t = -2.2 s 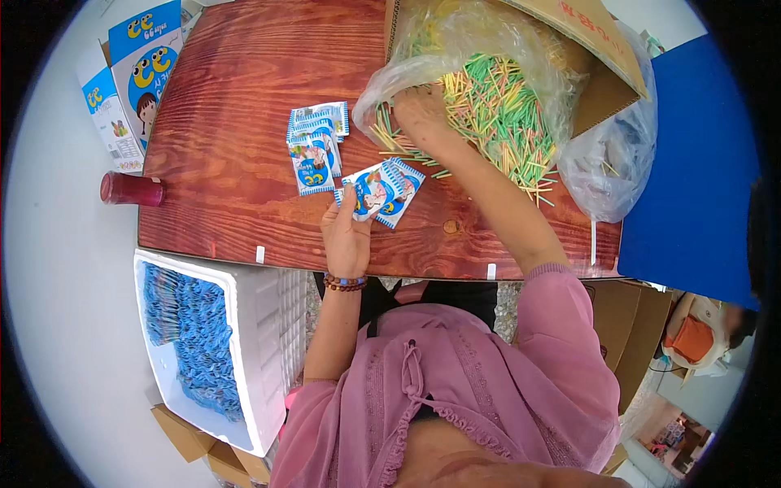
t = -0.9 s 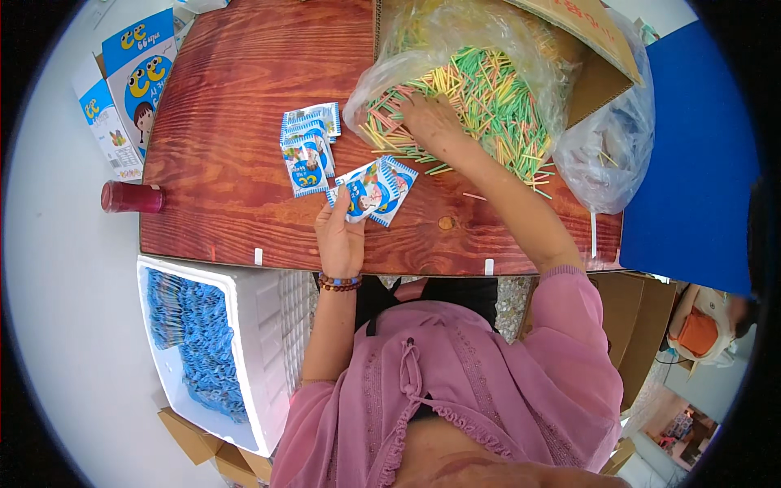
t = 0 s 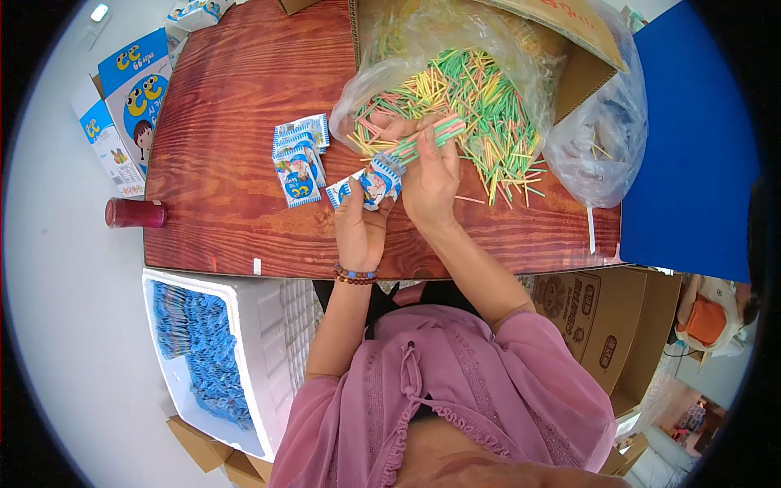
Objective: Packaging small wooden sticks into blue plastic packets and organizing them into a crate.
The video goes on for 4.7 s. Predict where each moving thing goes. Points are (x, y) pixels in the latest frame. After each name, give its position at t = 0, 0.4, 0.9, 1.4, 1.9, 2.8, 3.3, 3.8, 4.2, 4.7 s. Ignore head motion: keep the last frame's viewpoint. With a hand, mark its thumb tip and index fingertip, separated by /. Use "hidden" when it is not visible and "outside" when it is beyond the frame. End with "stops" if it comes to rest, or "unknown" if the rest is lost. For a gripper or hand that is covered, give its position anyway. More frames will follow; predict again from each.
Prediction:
blue and white plastic packet: (379, 181) (372, 183) (352, 171) (332, 182) (318, 193) (287, 188) stops
blue and white plastic packet: (384, 202) (384, 202) (384, 202) (384, 202) (384, 202) (384, 202) (376, 191) (353, 179) stops
bunch of colored sticks: (428, 137) (403, 154) hidden hidden hidden hidden hidden hidden hidden hidden
left hand: (350, 181)/(369, 176) (346, 183)/(368, 173) (337, 182)/(354, 158) (314, 196)/(329, 173) (327, 198)/(325, 188) (308, 199)/(284, 190) (357, 205)/(346, 211) (339, 191)/(334, 200) (335, 184)/(333, 181) (341, 186)/(341, 180)
right hand: (427, 129)/(415, 125) (395, 154)/(380, 144) (373, 171)/(357, 143) (359, 174)/(353, 170) (331, 187)/(330, 184) (373, 167)/(379, 151) (386, 176)/(389, 169) (373, 167)/(369, 161) (382, 168)/(376, 159) (377, 172)/(374, 174)

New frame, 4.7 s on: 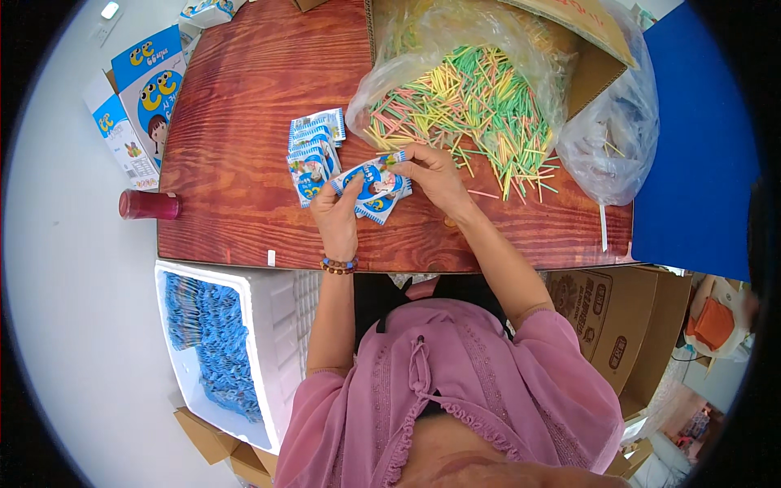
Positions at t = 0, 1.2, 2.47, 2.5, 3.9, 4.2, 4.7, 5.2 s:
blue and white plastic packet: (370, 176) (367, 190) (358, 194) (358, 193) (378, 182) (394, 172) (391, 176) (387, 169)
bunch of mostly pink sticks: hidden hidden hidden hidden (460, 115) (465, 129) (449, 148) (426, 150)
left hand: (358, 179)/(358, 172) (336, 194)/(348, 189) (338, 194)/(346, 192) (337, 195)/(346, 192) (355, 181)/(371, 176) (363, 173)/(383, 168) (364, 176)/(379, 167) (362, 173)/(375, 161)
right hand: (394, 165)/(391, 167) (396, 127)/(405, 116) (417, 128)/(419, 122) (419, 131)/(421, 126) (462, 104)/(451, 102) (463, 124)/(449, 115) (429, 145)/(413, 127) (402, 153)/(378, 124)

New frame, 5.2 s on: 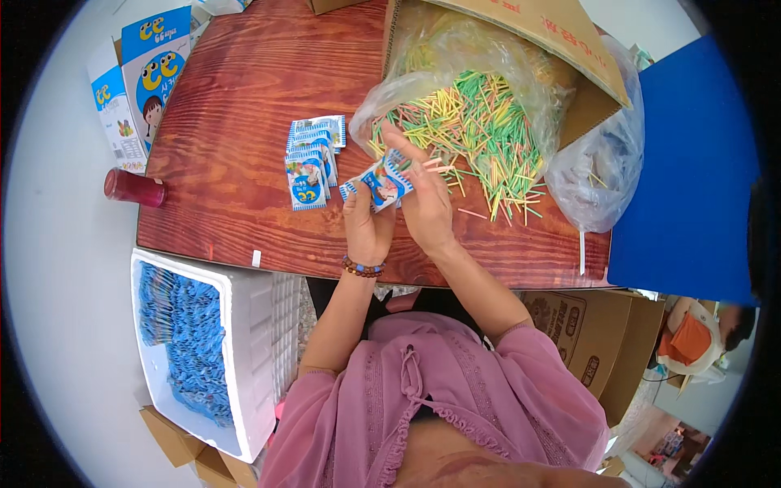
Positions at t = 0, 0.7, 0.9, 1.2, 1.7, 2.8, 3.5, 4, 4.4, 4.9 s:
blue and white plastic packet: (386, 181) (376, 170) (369, 170) (349, 172) (307, 199) (305, 190) stops
blue and white plastic packet: (379, 211) (379, 211) (379, 211) (379, 211) (379, 211) (361, 181) (360, 197) (345, 203) stops
left hand: (359, 182)/(373, 172) (351, 172)/(376, 153) (339, 175)/(366, 153) (321, 181)/(346, 157) (282, 217)/(274, 200) (359, 211)/(348, 207) (351, 203)/(348, 191) (319, 202)/(327, 198) (324, 205)/(337, 201) (315, 209)/(329, 205)
right hand: (407, 166)/(385, 136) (392, 176)/(393, 160) (388, 172)/(380, 156) (368, 178)/(362, 168) (315, 185)/(324, 187) (384, 180)/(383, 156) (383, 196)/(375, 189) (411, 199)/(404, 204) (441, 223)/(437, 199) (415, 141)/(420, 124)

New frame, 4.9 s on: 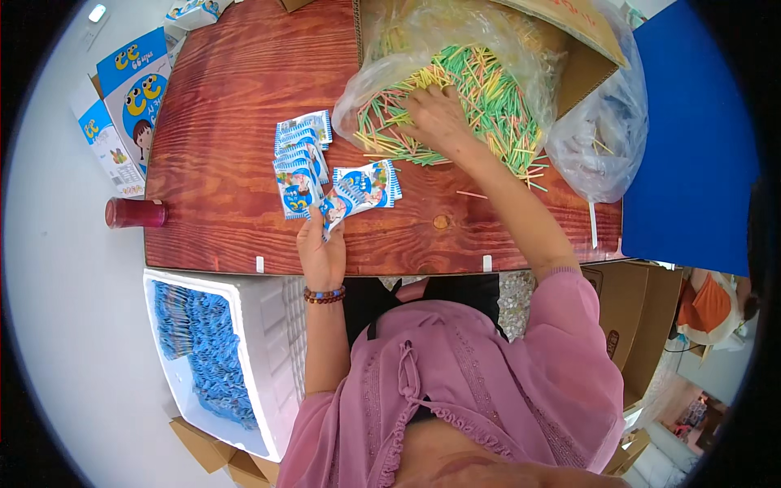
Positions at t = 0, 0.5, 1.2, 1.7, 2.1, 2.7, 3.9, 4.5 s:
blue and white plastic packet: (343, 201) (346, 200) (369, 188) (393, 174) (391, 179) (390, 171) (378, 157) (393, 164)
bunch of colored sticks: hidden hidden (457, 110) (465, 128) (450, 135) (424, 153) hidden hidden
left hand: (309, 209)/(324, 203) (319, 206)/(331, 200) (347, 187)/(360, 185) (362, 177)/(377, 172) (366, 177)/(377, 170) (372, 169)/(381, 160) (352, 166)/(366, 155) (365, 169)/(378, 161)
right hand: (406, 126)/(409, 108) (410, 114)/(411, 108) (454, 103)/(444, 100) (456, 128)/(441, 126) (436, 132)/(423, 125) (419, 150)/(404, 121) (445, 159)/(446, 154) (457, 145)/(452, 148)

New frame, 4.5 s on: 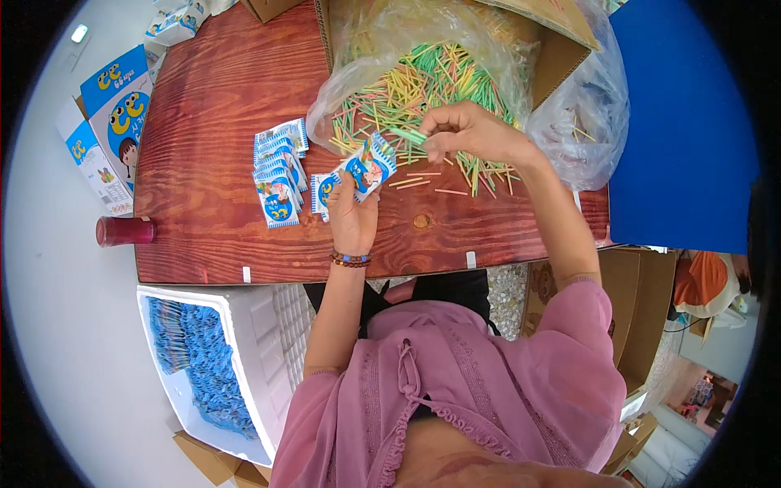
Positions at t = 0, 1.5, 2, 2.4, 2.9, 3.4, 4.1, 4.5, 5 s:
blue and white plastic packet: (369, 166) (393, 198) (334, 203) (282, 203) stops
blue and white plastic packet: (327, 190) (327, 190) (327, 190) (327, 190) (331, 182) (361, 168) (429, 148) (467, 171) (426, 214)
left hand: (341, 173)/(354, 164) (314, 193)/(313, 171) (339, 212)/(338, 199) (289, 218)/(264, 207) (296, 216)/(269, 203) (319, 197)/(307, 191) (360, 171)/(362, 165) (393, 179)/(393, 172) (355, 192)/(368, 181)
right hand: (428, 142)/(424, 146) (413, 195)/(411, 188) (339, 194)/(340, 192) (280, 190)/(284, 177) (362, 182)/(360, 166) (352, 172)/(356, 168) (399, 170)/(399, 168) (427, 181)/(429, 184) (428, 213)/(428, 192)

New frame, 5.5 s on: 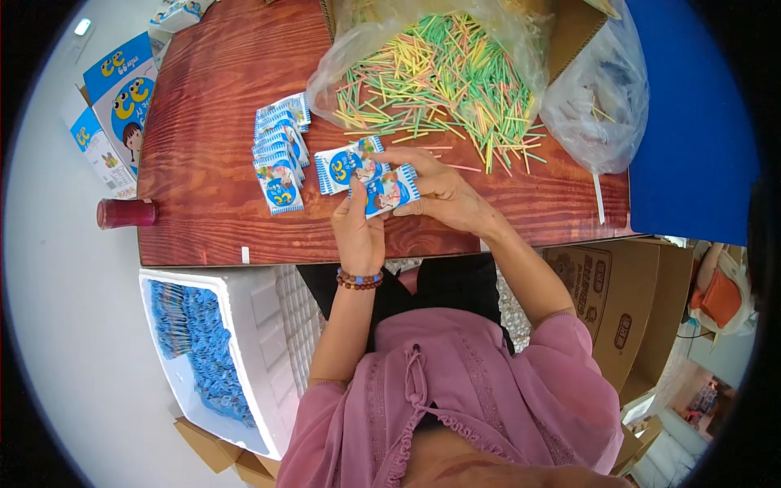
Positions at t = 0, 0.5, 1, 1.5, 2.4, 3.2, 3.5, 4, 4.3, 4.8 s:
blue and white plastic packet: (387, 192) (341, 190) (340, 184) (350, 183) (352, 188) (363, 189) (366, 175) (354, 176) (342, 189) (297, 198)
bunch of mostly yellow sticks: hidden hidden hidden hidden (399, 84) (401, 95) (441, 87) (409, 135) (401, 153) hidden
left hand: (353, 181)/(368, 174) (319, 199)/(336, 187) (321, 195)/(339, 185) (332, 194)/(348, 184) (334, 196)/(351, 187) (338, 193)/(355, 185) (340, 179)/(355, 171) (338, 177)/(355, 163) (331, 182)/(349, 162) (316, 188)/(333, 165)
right hand: (397, 215)/(384, 197) (430, 86)/(427, 76) (422, 87)/(417, 69) (418, 80)/(413, 71) (391, 92)/(396, 84) (401, 97)/(399, 87) (439, 72)/(424, 74) (412, 128)/(395, 120) (387, 151)/(369, 138) (354, 188)/(346, 151)

